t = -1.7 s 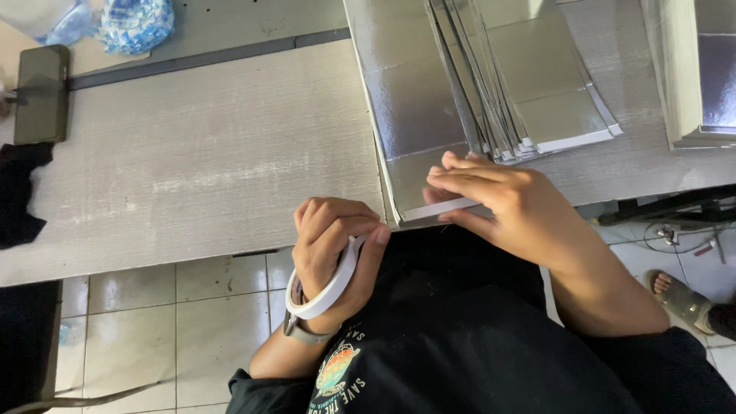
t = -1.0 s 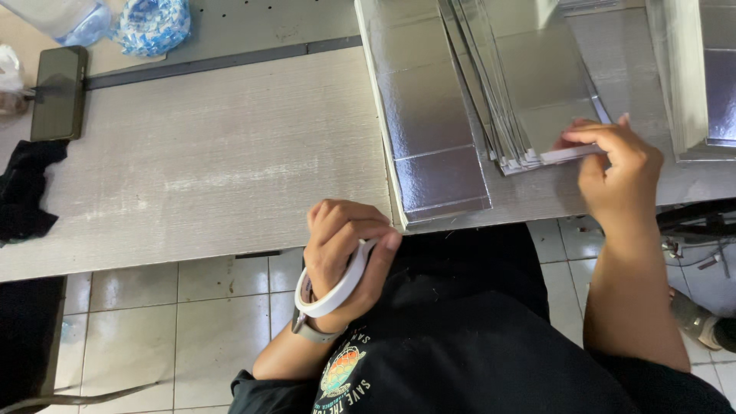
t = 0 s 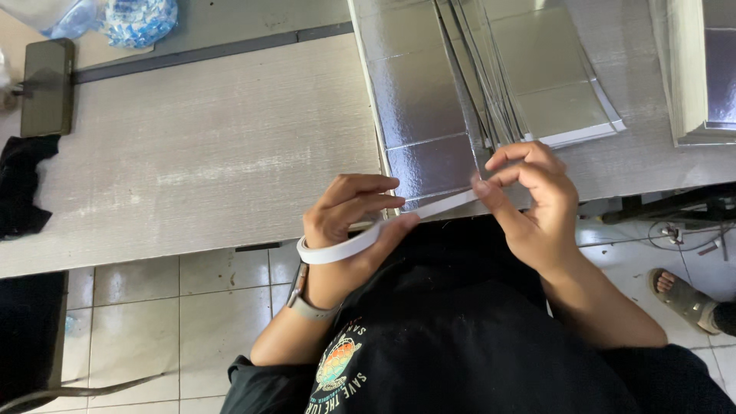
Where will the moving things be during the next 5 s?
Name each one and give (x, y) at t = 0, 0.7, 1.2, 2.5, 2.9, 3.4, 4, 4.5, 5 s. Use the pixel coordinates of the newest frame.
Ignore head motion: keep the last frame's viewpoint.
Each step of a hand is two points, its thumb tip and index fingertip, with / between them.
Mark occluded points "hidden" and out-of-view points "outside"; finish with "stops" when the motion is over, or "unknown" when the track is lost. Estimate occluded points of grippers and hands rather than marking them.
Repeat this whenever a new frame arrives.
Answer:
white tape roll: (339, 243) (342, 235) (343, 235) (331, 273) (294, 298) (316, 275) (319, 270) (328, 265) (332, 262)
silver foil card sheet: (414, 94) (414, 94) (414, 94) (414, 94) (414, 94) (413, 89) (554, 55) (543, 55) (547, 57)
left hand: (415, 223)/(402, 201) (406, 199)/(401, 203) (406, 199)/(401, 202) (392, 218)/(379, 231) (352, 236)/(343, 247) (375, 224)/(365, 238) (379, 224)/(370, 235) (388, 221)/(378, 232) (393, 219)/(383, 230)
right hand: (474, 183)/(488, 194) (470, 181)/(488, 194) (467, 183)/(487, 195) (400, 196)/(366, 157) (405, 210)/(400, 153) (451, 183)/(445, 171) (600, 137)/(572, 142) (505, 177)/(510, 133) (495, 170)/(503, 129)

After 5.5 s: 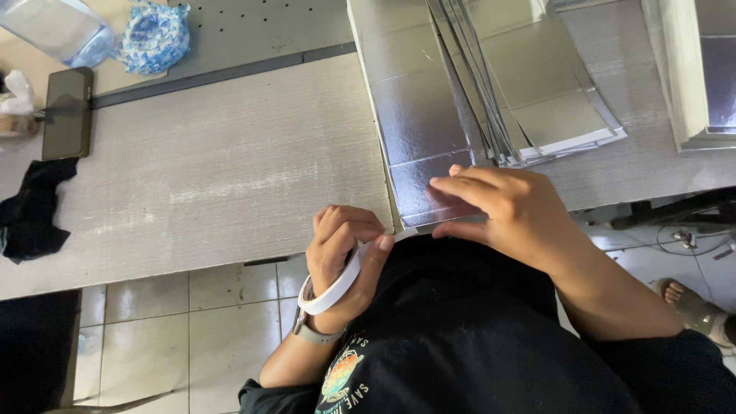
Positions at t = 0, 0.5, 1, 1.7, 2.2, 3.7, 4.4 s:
white tape roll: (330, 279) (331, 276) (343, 265) (347, 261) (364, 276) (350, 254) (351, 258)
silver foil card sheet: (419, 110) (476, 91) (430, 109) (414, 105) stops
left hand: (387, 234)/(379, 245) (392, 232)/(382, 236) (411, 225)/(389, 218) (419, 226)/(384, 208) (447, 252)/(420, 223) (414, 214)/(409, 216) (413, 213)/(408, 223)
right hand: (436, 234)/(437, 184) (502, 197)/(534, 131) (477, 210)/(492, 145) (447, 189)/(473, 159) (446, 224)/(455, 216) (468, 187)/(494, 203) (464, 187)/(479, 145)

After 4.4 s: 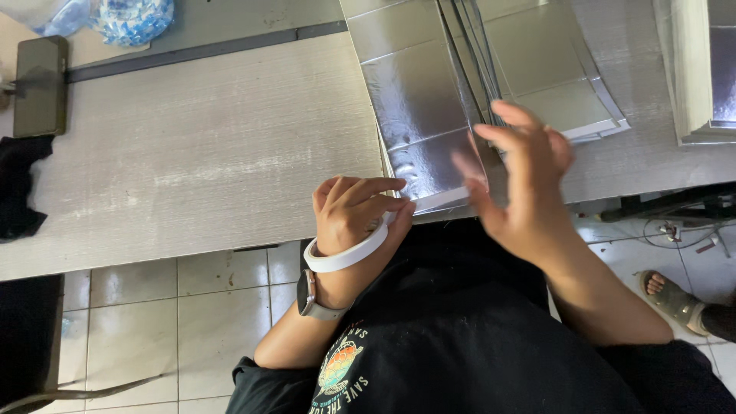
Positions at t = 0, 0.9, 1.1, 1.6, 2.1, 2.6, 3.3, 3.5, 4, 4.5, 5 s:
white tape roll: (346, 247) (336, 273) (335, 272) (231, 308) (270, 283) (286, 281) (359, 263) (360, 257) (341, 244) stops
silver foil card sheet: (416, 92) (416, 92) (416, 92) (416, 92) (412, 101) (545, 46) (549, 61) stops
left hand: (411, 202)/(406, 212) (394, 215)/(385, 226) (387, 215)/(382, 227) (259, 228)/(270, 246) (310, 217)/(313, 232) (331, 220)/(328, 237) (440, 260)/(435, 219) (444, 274)/(433, 199) (408, 203)/(407, 209) stops
right hand: (465, 177)/(482, 132) (406, 199)/(365, 163) (407, 200)/(363, 167) (411, 195)/(366, 158) (443, 221)/(425, 168) (569, 105)/(561, 120) (464, 233)/(466, 231) (479, 203)/(483, 209) (474, 180)/(494, 194) stops

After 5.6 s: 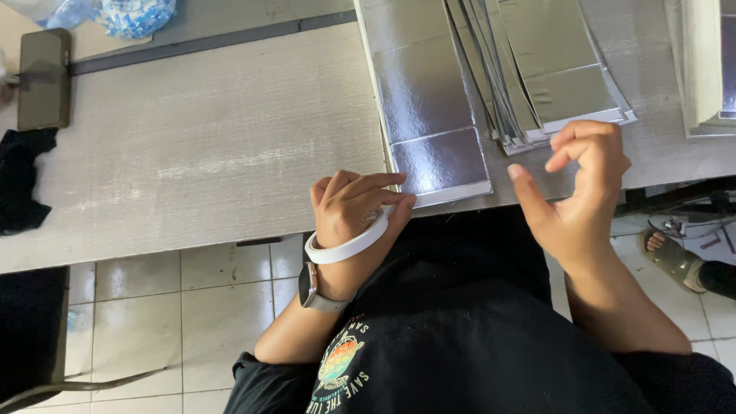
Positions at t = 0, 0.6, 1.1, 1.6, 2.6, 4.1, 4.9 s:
white tape roll: (346, 238) (335, 233) (327, 266) (302, 302) (343, 276) (343, 231) (344, 232)
silver foil card sheet: (422, 87) (422, 87) (422, 87) (422, 87) (550, 33) (555, 48) (555, 48)
left hand: (411, 196)/(404, 206) (403, 222)/(404, 199) (386, 214)/(375, 226) (365, 245)/(363, 256) (414, 237)/(403, 246) (411, 196)/(406, 199) (409, 197)/(405, 199)
right hand: (519, 164)/(557, 170) (411, 199)/(368, 158) (407, 195)/(363, 160) (405, 208)/(406, 133) (591, 99)/(575, 113) (479, 176)/(500, 193) (475, 178)/(496, 193)

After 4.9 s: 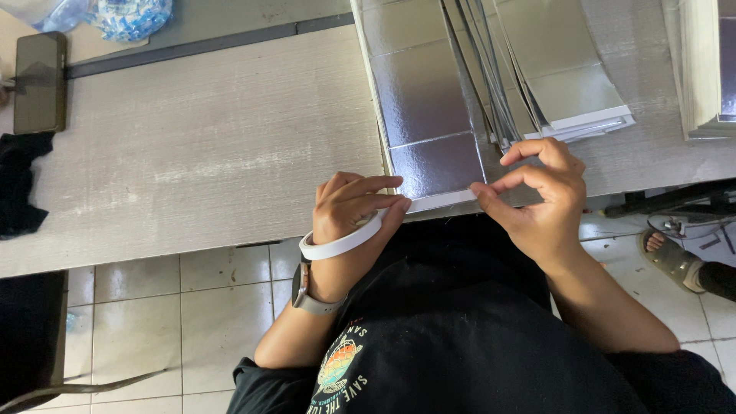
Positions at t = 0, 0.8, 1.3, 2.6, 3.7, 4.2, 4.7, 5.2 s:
white tape roll: (340, 236) (343, 240) (324, 233) (351, 282) (362, 281) (359, 286) (349, 270) (342, 246)
silver foil card sheet: (420, 92) (420, 92) (420, 92) (421, 77) (556, 48) stops
left hand: (406, 201)/(402, 202) (404, 199)/(403, 208) (385, 207)/(378, 212) (431, 243)/(416, 247) (437, 245)/(428, 247) (446, 266)/(429, 247) (432, 275)/(429, 234) (420, 220)/(406, 205)
right hand: (472, 181)/(494, 196) (454, 187)/(467, 150) (407, 197)/(380, 154) (446, 184)/(434, 173) (519, 190)/(499, 191) (447, 247)/(457, 230) (449, 261)/(464, 253) (489, 181)/(506, 194)

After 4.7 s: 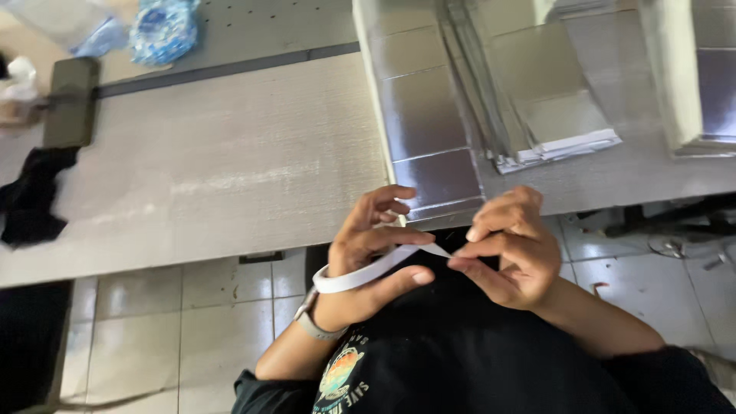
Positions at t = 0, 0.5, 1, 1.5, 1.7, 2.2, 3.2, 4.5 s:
white tape roll: (354, 270) (347, 250) (347, 243) (346, 243) (347, 244) (348, 246) (331, 243) (359, 280)
silver foil card sheet: (423, 112) (423, 112) (423, 112) (423, 112) (423, 112) (423, 112) (423, 112) (509, 55)
left hand: (432, 276)/(429, 238) (421, 227)/(408, 213) (412, 208)/(406, 208) (411, 211)/(406, 215) (410, 210)/(405, 215) (410, 212)/(403, 216) (394, 216)/(384, 207) (425, 245)/(416, 251)
right hand: (448, 265)/(462, 258) (485, 193)/(501, 206) (474, 186)/(494, 206) (470, 189)/(492, 207) (470, 188)/(492, 207) (466, 191)/(493, 210) (405, 207)/(380, 161) (541, 112)/(535, 130)

